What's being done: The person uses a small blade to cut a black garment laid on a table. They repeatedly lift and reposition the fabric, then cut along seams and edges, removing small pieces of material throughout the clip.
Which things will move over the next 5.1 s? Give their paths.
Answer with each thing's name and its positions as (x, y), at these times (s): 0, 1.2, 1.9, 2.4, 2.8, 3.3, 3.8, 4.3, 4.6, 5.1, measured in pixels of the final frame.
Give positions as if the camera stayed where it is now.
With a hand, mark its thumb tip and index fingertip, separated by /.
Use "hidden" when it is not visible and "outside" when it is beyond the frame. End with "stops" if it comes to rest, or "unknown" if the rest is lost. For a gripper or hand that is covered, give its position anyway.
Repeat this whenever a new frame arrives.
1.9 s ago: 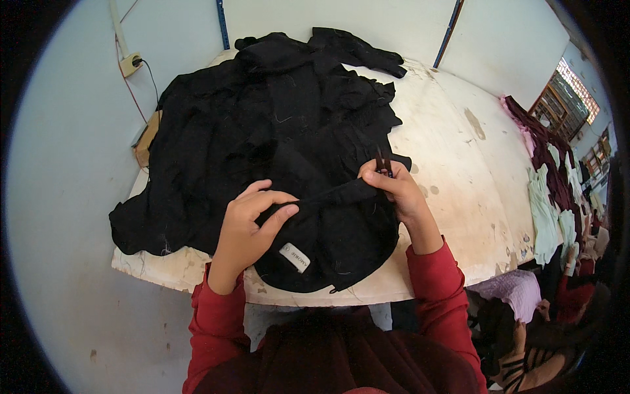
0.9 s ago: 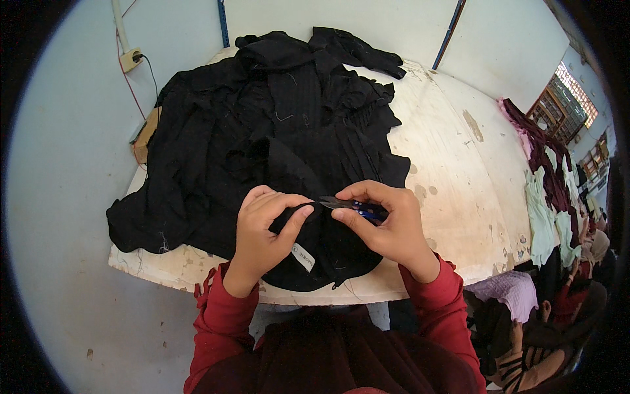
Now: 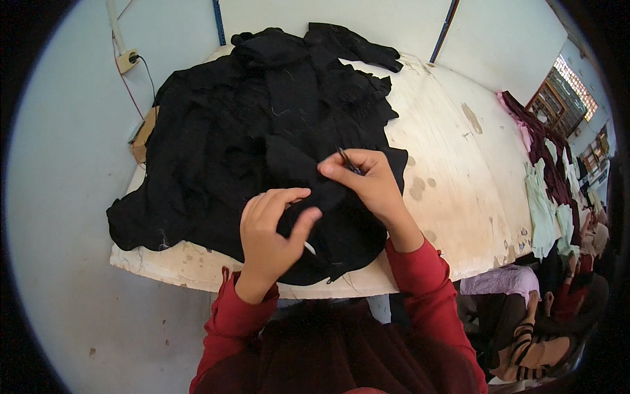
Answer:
small thread snips: (349, 163) (353, 272) (364, 275) (436, 238) (375, 250) (369, 248) (379, 249) (418, 217) (366, 250) (367, 248)
left hand: (312, 210)/(303, 197) (309, 225)/(321, 248) (311, 236)/(324, 212) (310, 226)/(321, 203) (314, 230)/(324, 203) (316, 232)/(326, 214) (314, 229)/(325, 215) (304, 224)/(315, 205) (304, 230)/(314, 201) (307, 229)/(318, 205)
right hand: (327, 167)/(324, 163) (326, 265)/(326, 253) (345, 260)/(341, 239) (404, 234)/(407, 225) (362, 257)/(370, 240) (362, 254)/(367, 240) (360, 252)/(359, 228) (385, 219)/(387, 205) (350, 264)/(358, 236) (355, 255)/(365, 245)

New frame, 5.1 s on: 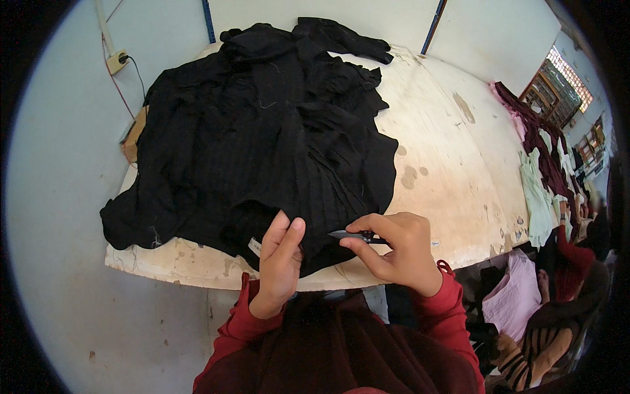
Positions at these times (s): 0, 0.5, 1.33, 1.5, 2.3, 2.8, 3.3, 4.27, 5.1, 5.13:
small thread snips: (358, 236) (370, 226) (429, 203) (387, 254) (397, 164) (398, 168) (398, 171) (362, 269) (338, 227) (338, 226)
black garment with white label: (311, 189) (309, 190) (309, 189) (311, 187) (327, 192) (318, 180) (317, 183) (302, 192) (305, 180) (305, 179)
left hand: (297, 218)/(307, 194) (291, 216)/(305, 199) (290, 220)/(302, 195) (297, 219)/(313, 210) (310, 182)/(304, 164) (333, 234)/(341, 231) (232, 190)/(217, 170) (283, 283)/(293, 275) (299, 225)/(296, 221) (299, 224)/(297, 221)
right hand: (346, 243)/(356, 233) (359, 236)/(363, 216) (403, 192)/(412, 176) (348, 252)/(369, 223) (391, 175)/(380, 171) (400, 183)/(374, 163) (398, 183)/(370, 161) (365, 266)/(345, 255) (325, 233)/(308, 219) (323, 232)/(307, 216)

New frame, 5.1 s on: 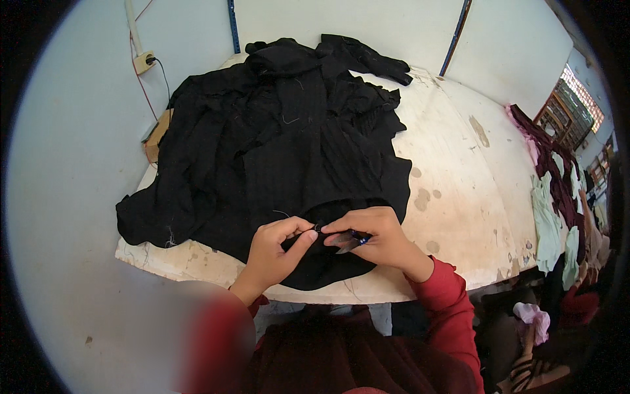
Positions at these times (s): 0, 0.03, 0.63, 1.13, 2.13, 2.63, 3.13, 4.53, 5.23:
small thread snips: (351, 239) (351, 239) (349, 233) (353, 232) (378, 234) hidden hidden hidden hidden
black garment with white label: (323, 192) (323, 191) (325, 185) (323, 184) (329, 193) (385, 259) (471, 331) hidden hidden
black pleated garment: hidden hidden hidden hidden hidden (293, 126) (303, 119) (382, 156) (361, 218)
left hand: (314, 234)/(311, 231) (314, 234)/(312, 231) (319, 231)/(317, 226) (319, 228)/(321, 227) (320, 245)/(320, 208) (396, 264)/(420, 212) (318, 166)/(322, 158) (281, 107)/(269, 85) (368, 180)/(343, 169)
right hand: (338, 245)/(323, 229) (337, 243)/(323, 227) (337, 234)/(326, 217) (334, 234)/(326, 220) (351, 255)/(348, 248) (433, 242)/(431, 217) (505, 323)/(513, 314) (403, 28)/(410, 18) (372, 162)/(384, 162)

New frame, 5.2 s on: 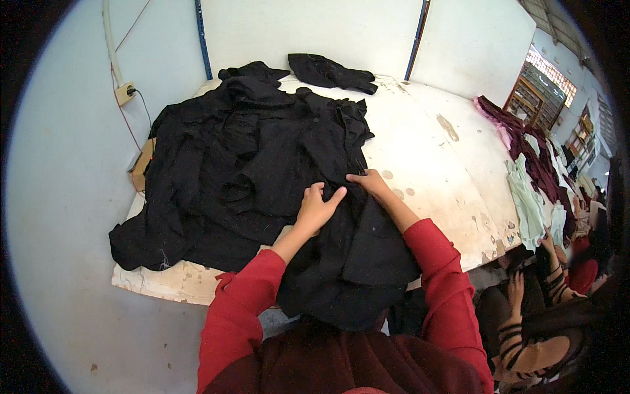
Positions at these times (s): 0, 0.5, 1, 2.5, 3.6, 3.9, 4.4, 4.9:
small thread snips: hidden hidden (353, 193) (322, 204) (318, 208) (315, 200) (315, 219) (318, 198)
black pleated garment: (340, 227) (300, 126) (280, 168) (283, 178) (275, 176) (271, 181) (277, 182) (282, 173)
left hand: (342, 191)/(318, 184) (200, 115)/(204, 124) (241, 212)/(235, 189) (212, 263)/(210, 249) (206, 239)/(214, 237) (171, 226)/(165, 218) (237, 215)/(239, 212) (274, 223)/(253, 187)
right hand: (345, 173)/(357, 172) (417, 65)/(417, 67) (340, 202)/(336, 176) (300, 203)/(300, 206) (299, 227)/(305, 218) (295, 217)/(297, 215) (304, 228)/(302, 219) (296, 210)/(295, 207)

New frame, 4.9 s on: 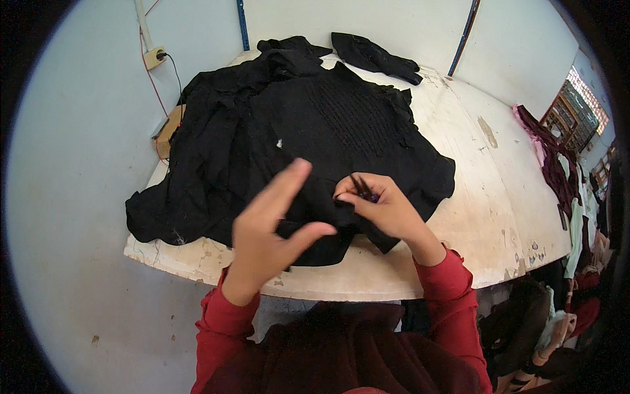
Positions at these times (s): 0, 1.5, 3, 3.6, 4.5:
small thread snips: (365, 190) (355, 249) (412, 231) (443, 189) (375, 235)
black pleated garment: (330, 158) (332, 181) (331, 178) (339, 185) (329, 196)
left hand: (316, 212)/(296, 170) (237, 223)/(233, 211) (352, 193)/(342, 199) (289, 142)/(287, 149) (294, 142)/(296, 149)
right hand: (339, 200)/(338, 196) (353, 256)/(347, 243) (374, 234)/(391, 192) (419, 187)/(420, 184) (357, 243)/(356, 230)

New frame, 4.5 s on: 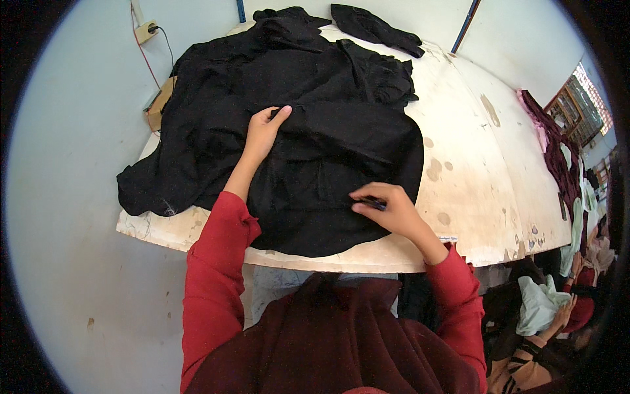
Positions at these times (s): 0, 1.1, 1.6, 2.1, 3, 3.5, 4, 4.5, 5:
small thread snips: (372, 203) (360, 196) (440, 154) (375, 180) (407, 212) (358, 210) (331, 269) (372, 235) (387, 219)
black pleated garment: (325, 163) (326, 158) (321, 162) (320, 162) (320, 171) (312, 179) stops
left hand: (289, 107)/(291, 114) (305, 177)/(306, 172) (292, 175)/(294, 166) (293, 182)/(295, 175) (256, 196)/(261, 177) (225, 229)/(206, 205) (288, 241)/(295, 232) (263, 230)/(275, 208) (255, 221)/(259, 202)
right hand: (353, 211)/(352, 198) (333, 190)/(330, 166) (401, 155)/(404, 148) (347, 174)/(345, 166) (378, 210)/(376, 189) (330, 213)/(327, 212) (303, 271)/(296, 262) (339, 234)/(333, 215) (350, 218)/(350, 207)

